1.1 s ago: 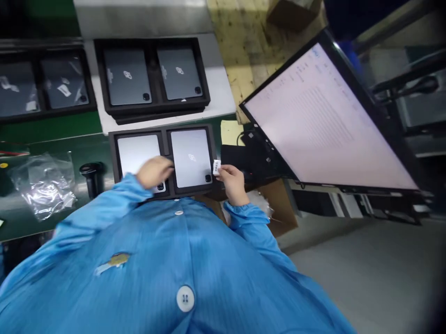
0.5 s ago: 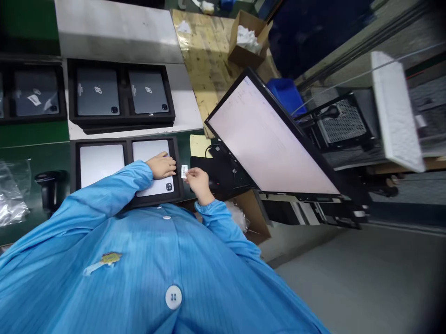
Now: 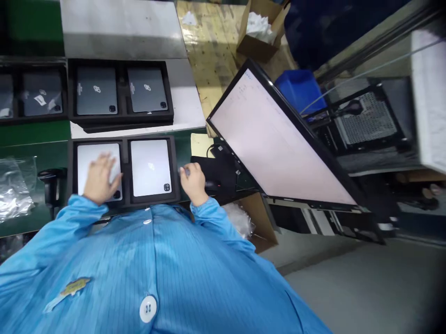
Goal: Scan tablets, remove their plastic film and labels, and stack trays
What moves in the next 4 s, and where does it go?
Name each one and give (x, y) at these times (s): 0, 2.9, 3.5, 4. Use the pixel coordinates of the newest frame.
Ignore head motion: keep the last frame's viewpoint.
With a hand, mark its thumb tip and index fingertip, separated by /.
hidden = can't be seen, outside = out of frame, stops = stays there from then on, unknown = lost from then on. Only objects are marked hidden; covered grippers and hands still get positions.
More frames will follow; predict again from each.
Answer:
black foam tray with two tablets: (18, 92) (38, 111) (133, 169) (139, 168)
grey tablet: (6, 95) outside (107, 170) (115, 170)
clear plastic film: hidden outside (102, 170) (108, 170)
clear plastic film: (42, 93) (97, 121) (157, 164) (163, 165)
small white barcode label: hidden outside (94, 163) (100, 163)
small white barcode label: (40, 99) (93, 136) (153, 172) (158, 174)
right hand: (179, 170)/(180, 169) (103, 128)/(113, 124) (171, 165)/(171, 161) (170, 165)/(176, 162)

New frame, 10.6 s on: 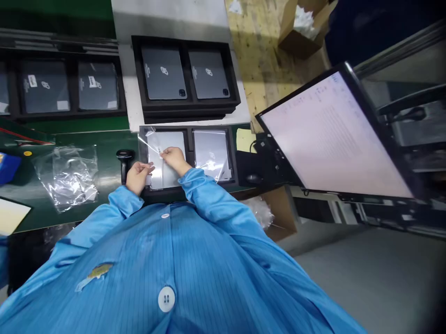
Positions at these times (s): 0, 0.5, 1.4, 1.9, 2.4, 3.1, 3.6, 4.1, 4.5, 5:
grey tablet: (166, 160) (166, 160) (166, 153) (171, 145) (182, 149) (185, 148) stops
clear plastic film: (155, 154) (150, 157) (76, 165) (76, 165) (76, 165) (76, 165) (76, 165) hidden hidden hidden
clear plastic film: (212, 155) (212, 155) (212, 155) (212, 155) (219, 149) (217, 148) (164, 153) (96, 160) (105, 164) (105, 164)
small white barcode label: (159, 152) (161, 151) (184, 156) (181, 156) hidden hidden hidden hidden hidden hidden
small white barcode label: hidden hidden (211, 161) (211, 161) (211, 161) (211, 161) (212, 161) (214, 159) (248, 161) (244, 156)
left hand: (151, 166)/(147, 168) (142, 166)/(137, 168) (160, 170)/(159, 167) (178, 161)/(178, 160) (192, 161)/(190, 160) (212, 155)/(202, 154) unknown
right hand: (160, 154)/(162, 158) (160, 152)/(165, 155) (184, 155)/(186, 160) (183, 159)/(182, 162) (227, 165)/(225, 165) (213, 163)/(215, 165) (214, 161)/(214, 163) (215, 159)/(216, 161) (249, 162)/(248, 168) (246, 157)/(246, 161)

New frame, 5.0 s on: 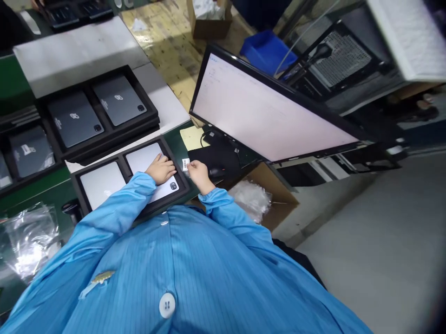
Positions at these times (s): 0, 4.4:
black foam tray with two tablets: (10, 161) (135, 194)
left hand: (177, 171)/(174, 173) (138, 234)/(137, 238)
right hand: (187, 164)/(188, 169) (171, 171)/(168, 160)

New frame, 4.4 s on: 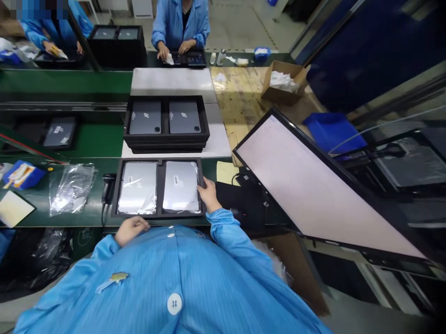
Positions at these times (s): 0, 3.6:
black handheld barcode scanner: (108, 184) (152, 180)
clear plastic film: (138, 187) (151, 175)
left hand: (147, 220)/(144, 223) (151, 188)/(146, 181)
right hand: (198, 186)/(199, 176) (239, 205)/(249, 206)

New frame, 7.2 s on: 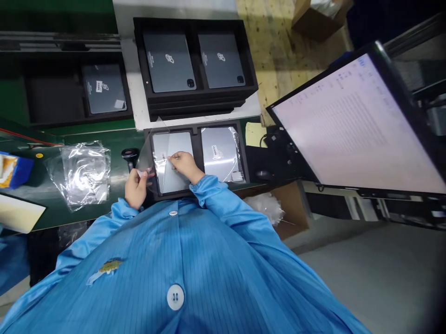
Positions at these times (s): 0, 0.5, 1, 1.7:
clear plastic film: (157, 162) (85, 163) (90, 164) (94, 158)
small white barcode label: (166, 159) (166, 157) (166, 158) (206, 159)
left hand: (147, 172)/(144, 175) (86, 160)/(93, 163) (118, 187)/(105, 185) (197, 170)/(194, 170)
right hand: (167, 159)/(169, 162) (165, 159)/(167, 163) (164, 159)/(167, 162) (206, 160)/(207, 163)

